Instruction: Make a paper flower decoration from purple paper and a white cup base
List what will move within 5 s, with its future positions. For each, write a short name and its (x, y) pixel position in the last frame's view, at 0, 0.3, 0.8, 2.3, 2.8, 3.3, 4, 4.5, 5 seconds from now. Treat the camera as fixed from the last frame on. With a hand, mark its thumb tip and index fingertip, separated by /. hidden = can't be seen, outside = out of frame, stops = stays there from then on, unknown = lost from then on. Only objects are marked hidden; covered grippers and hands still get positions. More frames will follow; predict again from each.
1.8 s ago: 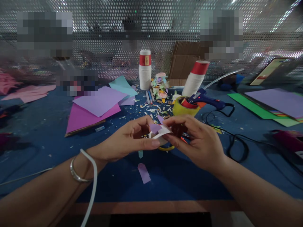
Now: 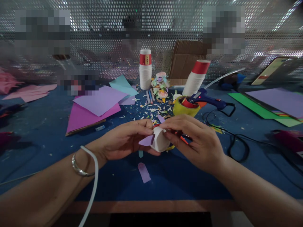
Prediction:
white cup base with purple petals: (160, 140) (158, 141) (158, 145) (153, 153) (159, 144) (160, 136) (154, 127) (155, 129) (155, 130)
left hand: (157, 132)/(152, 133) (158, 133)/(155, 134) (160, 132)/(156, 137) (154, 148)/(151, 155) (159, 151)/(160, 149) (157, 139)/(157, 140) (154, 126)/(152, 125) (155, 130)/(155, 123) (156, 129)/(157, 123)
right hand: (169, 134)/(159, 129) (169, 135)/(159, 133) (170, 137)/(160, 137) (161, 148)/(163, 148) (161, 146)/(161, 137) (163, 142)/(162, 131) (171, 130)/(167, 122) (171, 128)/(168, 122) (170, 129)/(167, 124)

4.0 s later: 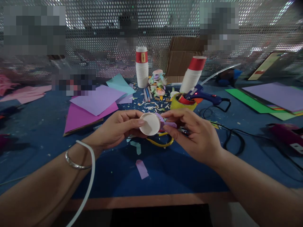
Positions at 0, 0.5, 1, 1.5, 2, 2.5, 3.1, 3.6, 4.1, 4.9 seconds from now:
white cup base with purple petals: (150, 124) (151, 126) (151, 127) (149, 127) (151, 133) (146, 118) (144, 116) (143, 115) (144, 115) (135, 116)
left hand: (149, 123)/(148, 122) (151, 127)/(151, 120) (152, 127)/(153, 121) (152, 129)/(153, 121) (156, 130)/(155, 126) (149, 118)/(144, 116) (146, 112)/(141, 111) (147, 113)/(137, 115) (145, 110)/(137, 113) (138, 115)/(138, 111)
right hand: (166, 127)/(162, 118) (167, 125)/(163, 118) (165, 126)/(163, 121) (166, 125)/(164, 118) (165, 127)/(163, 121) (165, 121)/(168, 113) (156, 131)/(159, 126) (156, 131)/(160, 128) (157, 129)/(160, 127) (170, 127)/(172, 128)

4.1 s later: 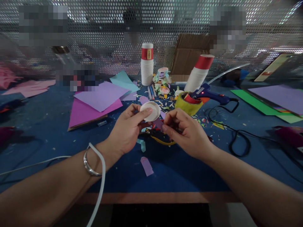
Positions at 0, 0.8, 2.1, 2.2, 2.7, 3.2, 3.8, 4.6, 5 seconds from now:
white cup base with purple petals: (151, 112) (140, 113) (148, 113) (148, 113) (150, 116) (153, 121) stops
blue hot glue gun: (208, 93) (208, 93) (210, 93) (211, 90) (211, 80) (194, 91) stops
left hand: (152, 107)/(143, 109) (144, 112)/(143, 108) (148, 112)/(148, 110) (146, 112)/(148, 109) (146, 116)/(147, 113) (148, 121)/(150, 117) stops
right hand: (163, 127)/(166, 124) (175, 125)/(177, 126) (204, 104)/(209, 89) (207, 101)/(215, 85) (208, 96)/(225, 78) (195, 106)/(206, 89) (194, 106)/(204, 91) (196, 105)/(204, 93) (196, 105)/(206, 94)

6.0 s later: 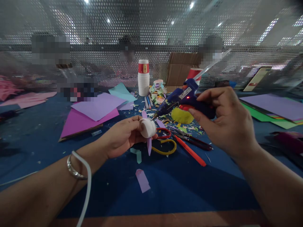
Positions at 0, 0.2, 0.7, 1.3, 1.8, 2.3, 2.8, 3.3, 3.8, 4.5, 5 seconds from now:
white cup base with purple petals: (148, 128) (148, 128) (147, 126) (146, 122) (145, 122) (146, 123) (146, 125) (147, 126) (147, 125) (151, 120) (153, 124)
blue hot glue gun: (185, 95) (185, 95) (187, 95) (192, 92) (190, 93) (192, 93) (193, 94) (194, 94) (196, 93) (203, 86) (213, 92)
left hand: (146, 128)/(147, 125) (146, 127)/(147, 125) (145, 124)/(143, 122) (144, 124)/(143, 122) (145, 125)/(142, 124) (147, 128)/(146, 125) (148, 130)/(148, 127) (149, 130)/(146, 129) (149, 131)/(147, 126) (154, 128)/(148, 122) (153, 122)/(154, 126)
right hand: (191, 111)/(199, 101) (190, 111)/(198, 101) (193, 110)/(199, 100) (190, 111)/(201, 98) (189, 111)/(200, 98) (192, 110)/(199, 94) (194, 109)/(202, 96) (195, 109)/(202, 97) (197, 108)/(205, 97) (197, 103)/(211, 92) (208, 102)/(219, 94)

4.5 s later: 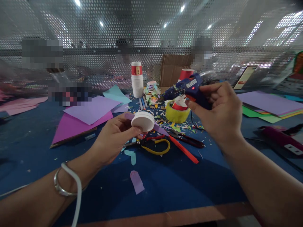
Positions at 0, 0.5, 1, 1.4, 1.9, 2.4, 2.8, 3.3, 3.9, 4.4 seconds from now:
white cup base with purple petals: (143, 122) (145, 126) (145, 126) (142, 123) (133, 115) (131, 115) (132, 115) (131, 119) (132, 121) (133, 124)
blue hot glue gun: (188, 87) (202, 92) (203, 92) (193, 100) (193, 101) stops
small light blue paper petal: hidden hidden hidden hidden hidden hidden hidden (144, 115) (140, 123) (138, 130)
left hand: (145, 129)/(141, 124) (145, 123)/(146, 127) (144, 124)/(145, 129) (142, 121)/(143, 125) (133, 113)/(134, 117) (133, 114)/(132, 117) (129, 116)/(133, 115) (125, 118)/(130, 116) (127, 120)/(130, 118) (129, 122)/(132, 122)
right hand: (187, 103)/(199, 92) (199, 102)/(209, 94) (201, 102)/(208, 91) (190, 108)/(191, 97) (175, 111)/(174, 110) (140, 134)/(136, 131) (141, 133)/(139, 133) (146, 116)/(145, 115) (139, 128)/(144, 114) (136, 138)/(143, 119)

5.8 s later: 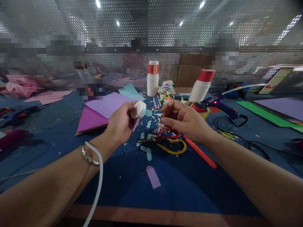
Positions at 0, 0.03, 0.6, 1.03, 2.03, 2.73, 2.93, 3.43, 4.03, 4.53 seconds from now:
white cup base with purple petals: (139, 110) (138, 109) (138, 109) (142, 111) (140, 111) (141, 112) (145, 116) (147, 122) (151, 121) (149, 124)
small light blue paper petal: (148, 113) (147, 112) (147, 113) (149, 116) (148, 116) (149, 118) (151, 123) (148, 133) (153, 134) (151, 136)
small light blue paper petal: (149, 124) (149, 124) hidden hidden hidden (160, 118) (162, 119) (166, 121) (163, 127) (161, 128)
left hand: (136, 109)/(136, 108) (136, 108)/(135, 108) (137, 108)/(134, 110) (140, 110)/(137, 111) (138, 111)/(135, 113) (140, 110)/(138, 112) (143, 112)/(144, 114) (147, 119)/(153, 116) (151, 115)/(157, 111) (151, 120)/(156, 111)
right hand: (161, 121)/(162, 114) (161, 121)/(162, 116) (153, 134)/(147, 136) (152, 133)/(149, 137) (150, 126)/(148, 124) (160, 124)/(158, 124) (165, 126)/(167, 125) (163, 128)/(170, 118) (164, 126)/(165, 125) (163, 131)/(159, 110)

